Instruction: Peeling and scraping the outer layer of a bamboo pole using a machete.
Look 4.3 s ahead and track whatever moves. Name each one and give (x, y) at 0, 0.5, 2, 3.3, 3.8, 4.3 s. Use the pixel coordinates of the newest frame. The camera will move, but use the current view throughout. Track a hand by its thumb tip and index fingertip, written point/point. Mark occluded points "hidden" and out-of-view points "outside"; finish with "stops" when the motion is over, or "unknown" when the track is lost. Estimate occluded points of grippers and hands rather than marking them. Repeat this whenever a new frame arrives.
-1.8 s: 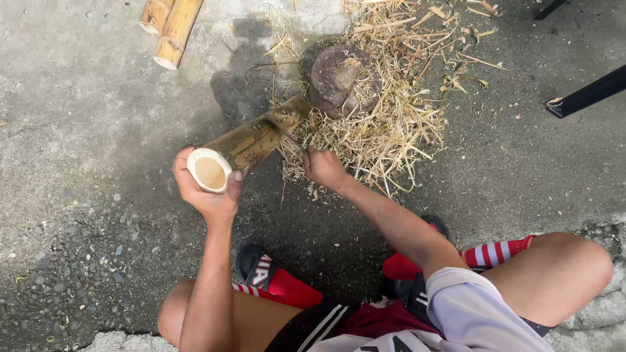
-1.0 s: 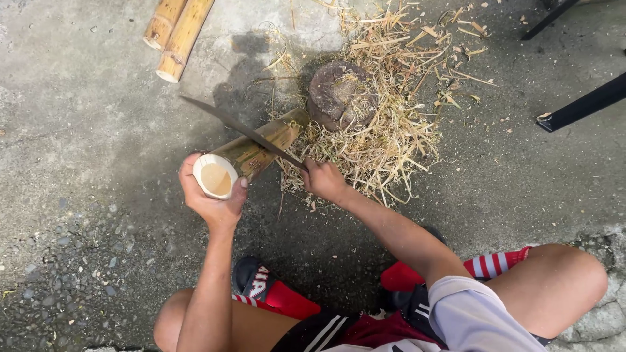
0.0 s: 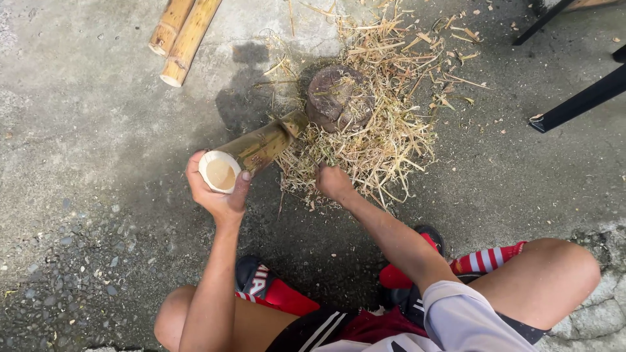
long machete: (291, 134) (283, 141) (256, 134) (272, 135) (259, 139) (227, 151)
left hand: (246, 171)/(206, 154) (253, 171)/(216, 152) (255, 176)/(223, 158) (251, 178)/(214, 160) stops
right hand: (317, 170)/(323, 172) (313, 193)/(318, 198) (294, 185)/(299, 190) (301, 172)/(304, 177) (293, 179)/(298, 186) (289, 191)/(294, 193)

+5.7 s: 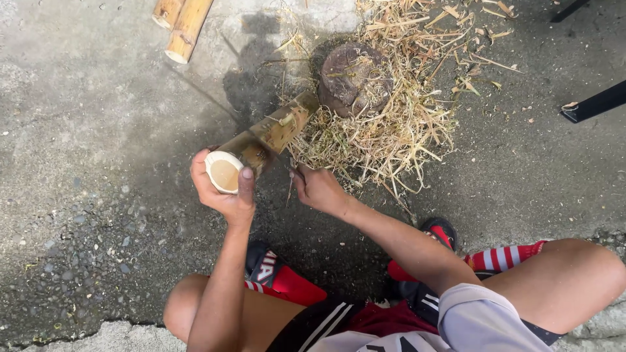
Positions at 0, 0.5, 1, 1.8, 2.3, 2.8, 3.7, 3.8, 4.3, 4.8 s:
thick greenish bamboo pole: (262, 143) (259, 145) (261, 147) (255, 147) (258, 147) (256, 144) (255, 146) (255, 147) (251, 148) (248, 145)
long machete: (248, 129) (263, 124) (276, 126) (279, 121) (280, 126) (256, 130) (247, 134) (254, 133) (283, 127) (309, 126)
left hand: (248, 170)/(210, 150) (242, 169)/(205, 152) (246, 174)/(208, 153) (235, 171)/(197, 156) (243, 173)/(202, 155) (239, 169)/(200, 154) (234, 168)/(197, 154) (233, 170)/(198, 156) (227, 167)/(192, 155) (226, 163)/(189, 151)
right hand: (299, 176)/(300, 180) (304, 167)/(304, 173) (310, 166)/(312, 172) (313, 163)/(314, 169) (312, 165)/(315, 173) (309, 169)/(311, 174) (302, 173)/(308, 177) (303, 175)/(306, 181) (310, 164)/(311, 165) (331, 154)/(334, 160)

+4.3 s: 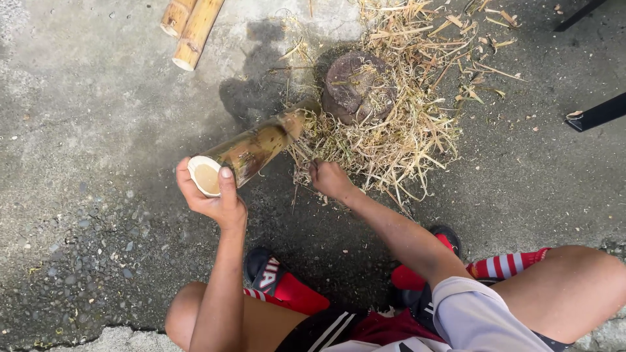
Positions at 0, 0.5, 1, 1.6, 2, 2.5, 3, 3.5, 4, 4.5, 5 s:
thick greenish bamboo pole: (249, 152) (247, 149) (241, 122) (248, 99) (255, 106) (268, 85) (339, 62) (361, 111) (367, 124) (364, 113) (346, 110)
long machete: (282, 130) (308, 129) (341, 152) (380, 209) (402, 197) (400, 197) (412, 189) (412, 154) (322, 78) (297, 90) (371, 116)
left hand: (226, 171)/(190, 159) (225, 167)/(187, 155) (226, 118)/(155, 116) (266, 94)/(208, 94) (268, 106)/(203, 77) (280, 72)/(212, 22) (349, 29)/outside (365, 89)/(309, 33) (337, 132)/(298, 97) (322, 127)/(289, 101) (336, 113)/(272, 62)
right hand: (309, 167)/(310, 168) (330, 157)/(333, 163) (350, 181)/(355, 188) (386, 245)/(393, 256) (401, 237)/(396, 225) (403, 237)/(397, 232) (408, 227)/(402, 230) (418, 203)/(412, 203) (363, 173)/(367, 164) (353, 170)/(358, 164) (379, 170)/(373, 183)

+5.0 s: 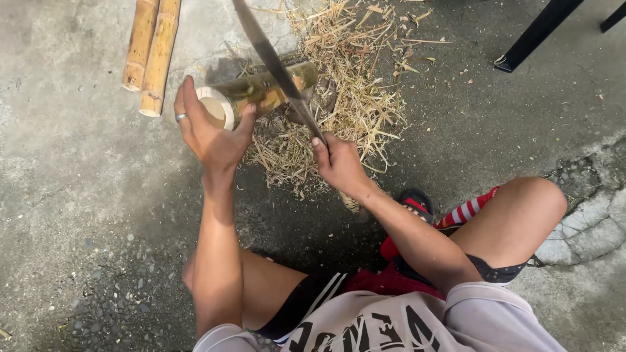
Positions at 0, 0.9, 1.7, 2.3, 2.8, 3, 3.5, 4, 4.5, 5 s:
thick greenish bamboo pole: (257, 94) (232, 135) (222, 143) (214, 139) (209, 136) (209, 133) (214, 134) (211, 134) (209, 137) (207, 139)
long machete: (295, 98) (229, 123) (213, 137) (212, 133) (204, 121) (214, 121) (223, 124) (210, 131) (230, 130) (249, 126)
left hand: (250, 98)/(183, 71) (208, 139)/(176, 129) (198, 160)/(173, 157) (187, 154)/(162, 150) (178, 144)/(154, 140) (180, 145)/(157, 140) (177, 150)/(153, 147) (179, 150)/(152, 146) (172, 153)/(150, 150) (169, 153)/(147, 152)
right hand: (316, 141)/(317, 155) (279, 167)/(279, 161) (256, 167)/(263, 168) (254, 158)/(260, 161) (250, 151)/(256, 152) (252, 149)/(257, 150) (260, 150)/(267, 156) (254, 157)/(261, 159) (264, 150)/(270, 156) (274, 147)/(280, 150)

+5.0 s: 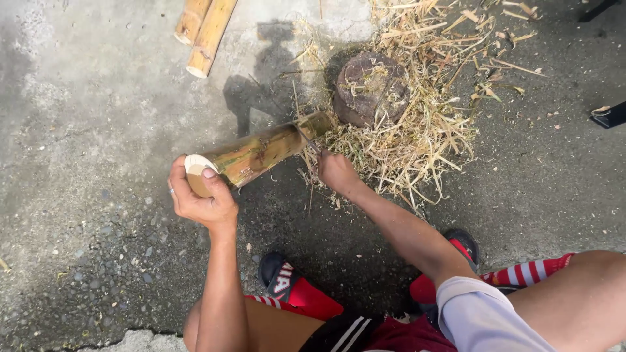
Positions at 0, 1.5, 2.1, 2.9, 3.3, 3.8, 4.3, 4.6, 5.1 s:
thick greenish bamboo pole: (255, 154) (252, 151) (262, 153) (272, 164) (273, 162) (270, 162) (271, 161) (271, 161) (265, 161)
long machete: (295, 127) (302, 132) (286, 139) (266, 145) (260, 145) (237, 159) (259, 146) (240, 151) (261, 138)
left hand: (210, 167)/(185, 156) (211, 159)/(185, 149) (228, 165)/(206, 156) (246, 184)/(222, 175) (250, 182)/(225, 171) (242, 181)/(218, 173) (243, 179)/(217, 169) (243, 178)/(218, 169) (232, 177)/(210, 168)
right hand: (318, 157)/(322, 160) (340, 168)/(340, 164) (317, 191)/(323, 195) (303, 190)/(308, 196) (299, 184)/(305, 188) (291, 198)/(299, 197) (300, 183)/(306, 188) (295, 189)/(300, 190) (297, 178)/(303, 184)

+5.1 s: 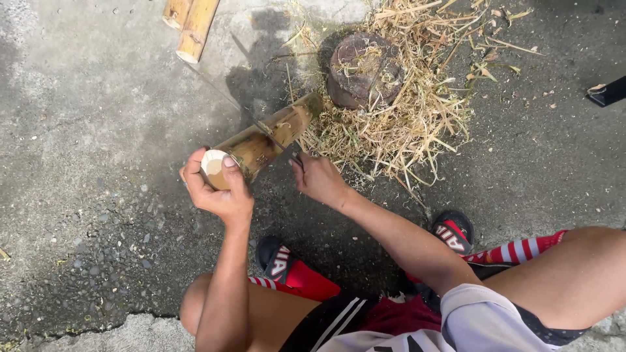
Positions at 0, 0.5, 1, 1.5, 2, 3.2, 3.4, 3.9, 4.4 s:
long machete: (256, 122) (247, 128) (248, 130) (268, 121) (264, 121) (273, 124) (298, 126) (271, 125) (268, 129)
left hand: (227, 160)/(206, 152) (224, 158)/(203, 152) (222, 159)/(199, 153) (225, 162)/(203, 153) (217, 161)/(196, 154) (215, 161)/(194, 156) (215, 166)/(194, 158) (223, 172)/(200, 163) (221, 171)/(199, 162)
right hand: (294, 162)/(300, 169) (291, 168)/(297, 173) (288, 167)/(293, 171) (300, 157)/(306, 163) (295, 156)/(302, 160) (309, 154)/(315, 158) (325, 155)/(329, 157) (306, 160)/(310, 167) (305, 160)/(311, 166)

